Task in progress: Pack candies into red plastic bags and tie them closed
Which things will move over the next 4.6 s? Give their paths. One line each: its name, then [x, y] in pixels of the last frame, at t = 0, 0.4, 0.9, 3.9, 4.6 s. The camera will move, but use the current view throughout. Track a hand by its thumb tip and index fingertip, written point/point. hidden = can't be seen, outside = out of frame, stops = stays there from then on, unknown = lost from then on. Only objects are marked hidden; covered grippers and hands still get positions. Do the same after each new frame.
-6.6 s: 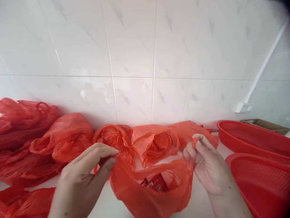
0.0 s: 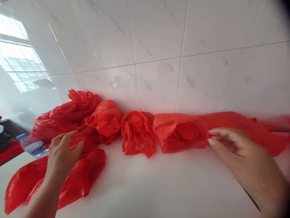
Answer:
red plastic bag: hidden hidden [190, 136] outside [181, 200]
left hand: [85, 141]/[82, 132] [168, 149]/[174, 147] [177, 141]/[174, 124] [169, 214]/outside [152, 199]/[167, 206]

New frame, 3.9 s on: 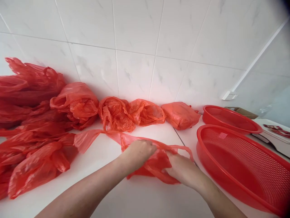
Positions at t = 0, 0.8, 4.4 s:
red plastic bag: [152, 159] [150, 153] [154, 145]
left hand: [143, 156]/[149, 158] [131, 156]/[142, 157] [131, 157]/[136, 141]
right hand: [168, 170]/[163, 163] [162, 152]/[160, 138] [193, 186]/[190, 179]

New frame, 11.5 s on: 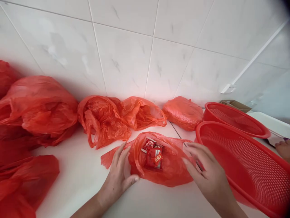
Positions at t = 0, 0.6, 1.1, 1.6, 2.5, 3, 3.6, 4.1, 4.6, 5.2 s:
red plastic bag: [159, 160] [162, 162] [165, 144] [165, 148] [153, 147] [151, 131] [148, 144] [150, 148] [154, 152] [153, 150]
dark red candy packets: [153, 153] [153, 153] [151, 140] [160, 146] [148, 144] hidden hidden hidden hidden hidden
left hand: [138, 176]/[130, 148] [136, 154]/[139, 146] [126, 119]/[124, 107] [125, 122]/[120, 116] [143, 154]/[135, 129] [129, 123]/[129, 116] [131, 123]/[133, 123] [136, 130]/[134, 129] [146, 135]/[138, 123] [148, 136]/[148, 141]
right hand: [186, 158]/[183, 148] [182, 152]/[185, 145] [221, 117]/[224, 121] [206, 112]/[204, 123] [163, 144]/[166, 114] [180, 112]/[180, 111] [174, 122]/[170, 119] [169, 122]/[157, 121] [152, 128]/[150, 134] [160, 133]/[148, 146]

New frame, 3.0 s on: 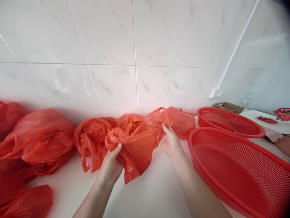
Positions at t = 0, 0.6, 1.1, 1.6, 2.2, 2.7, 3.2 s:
red plastic bag: [137, 148] [136, 162] [137, 166] [141, 169] [140, 167] [144, 181] [146, 177]
left hand: [120, 142]/[120, 136] [122, 142]/[125, 142] [126, 148]/[124, 148] [134, 153]/[126, 142] [137, 153]/[139, 158] [137, 154]/[137, 160] [136, 164]/[143, 164]
right hand: [162, 126]/[164, 125] [158, 136]/[156, 134] [154, 137]/[144, 137] [142, 144]/[142, 151] [147, 149]/[137, 163] [145, 156]/[141, 155] [147, 157]/[137, 152]

